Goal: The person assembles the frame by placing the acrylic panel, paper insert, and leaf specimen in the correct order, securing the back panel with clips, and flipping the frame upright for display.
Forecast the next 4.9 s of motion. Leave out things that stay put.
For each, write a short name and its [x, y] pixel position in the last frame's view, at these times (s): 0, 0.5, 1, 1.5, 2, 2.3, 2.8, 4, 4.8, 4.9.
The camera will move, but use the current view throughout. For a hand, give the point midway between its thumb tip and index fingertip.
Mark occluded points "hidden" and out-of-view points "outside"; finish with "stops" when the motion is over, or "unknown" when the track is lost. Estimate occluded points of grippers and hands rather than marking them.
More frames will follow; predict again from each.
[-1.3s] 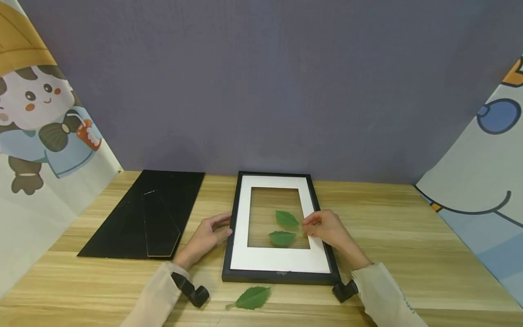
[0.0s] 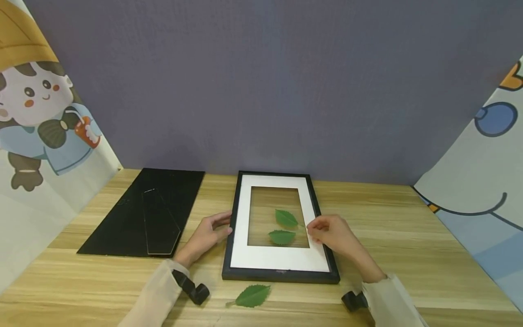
green leaf: [253, 296] [253, 296] [253, 296] [253, 296] [253, 296] [252, 296] [254, 306] [257, 261] [264, 226] [264, 221]
right hand: [311, 233] [306, 248] [296, 267] [280, 283] [270, 291] [266, 295] [264, 298] [270, 253] [278, 221] [278, 218]

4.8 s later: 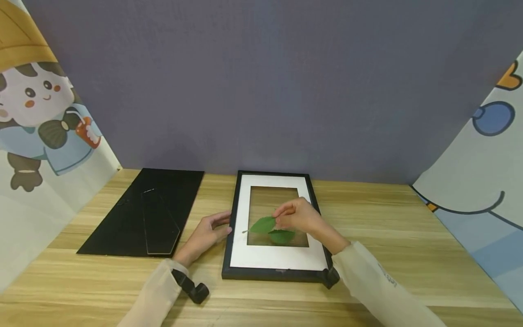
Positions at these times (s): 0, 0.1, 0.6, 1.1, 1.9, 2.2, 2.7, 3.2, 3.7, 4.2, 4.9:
green leaf: [263, 225] [263, 220] [264, 205] [266, 195] [269, 197] stops
right hand: [277, 221] [277, 217] [277, 202] [279, 193] [281, 195] [284, 196] [289, 195] [300, 195] [310, 202] [321, 214] [323, 232]

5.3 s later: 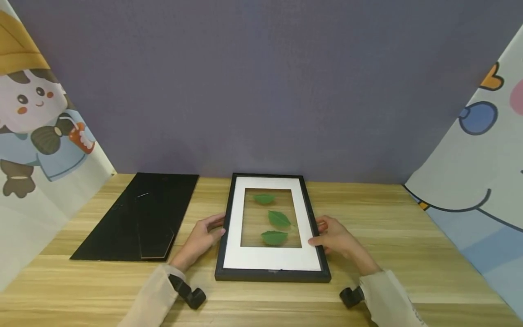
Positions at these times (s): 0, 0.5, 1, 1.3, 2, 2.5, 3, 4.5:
black back panel with stand: [142, 216] [142, 216] [142, 216] [142, 216] [142, 216] [143, 215] [145, 215] [180, 220]
left hand: [225, 223] [214, 220] [173, 213] [150, 208] [107, 217] [103, 221] [106, 228] [138, 232]

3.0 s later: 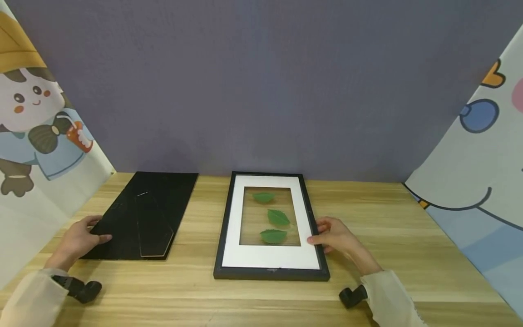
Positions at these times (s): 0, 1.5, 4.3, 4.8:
black back panel with stand: [143, 214] [178, 219] hidden [214, 202]
left hand: [104, 228] [136, 232] unknown

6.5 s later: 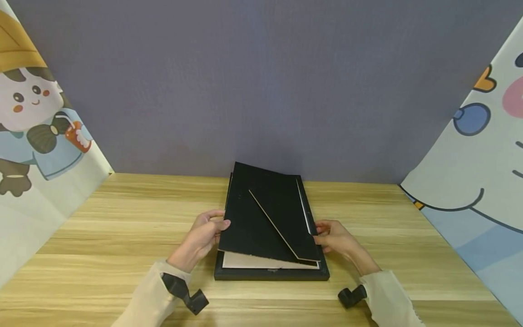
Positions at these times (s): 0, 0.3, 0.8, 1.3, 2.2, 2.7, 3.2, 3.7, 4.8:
left hand: [229, 219] [231, 221] [231, 221] [231, 222] [232, 224] [232, 228] [230, 229] [232, 227] [235, 230]
right hand: [316, 235] [318, 235] [318, 235] [316, 232] [318, 241] [317, 242] [316, 243] [315, 246] [311, 233]

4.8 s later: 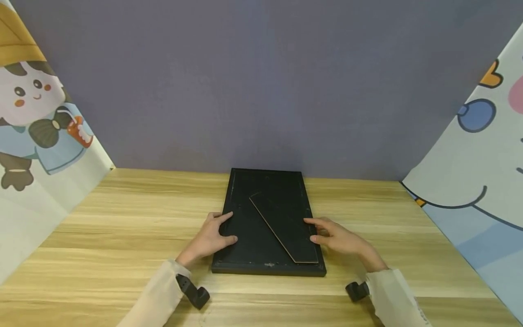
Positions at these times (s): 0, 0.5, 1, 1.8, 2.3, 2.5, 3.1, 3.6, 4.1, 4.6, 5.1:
right hand: [310, 229] [313, 239] [311, 242] [310, 235] [309, 233] [310, 233] [309, 230] [303, 207] stops

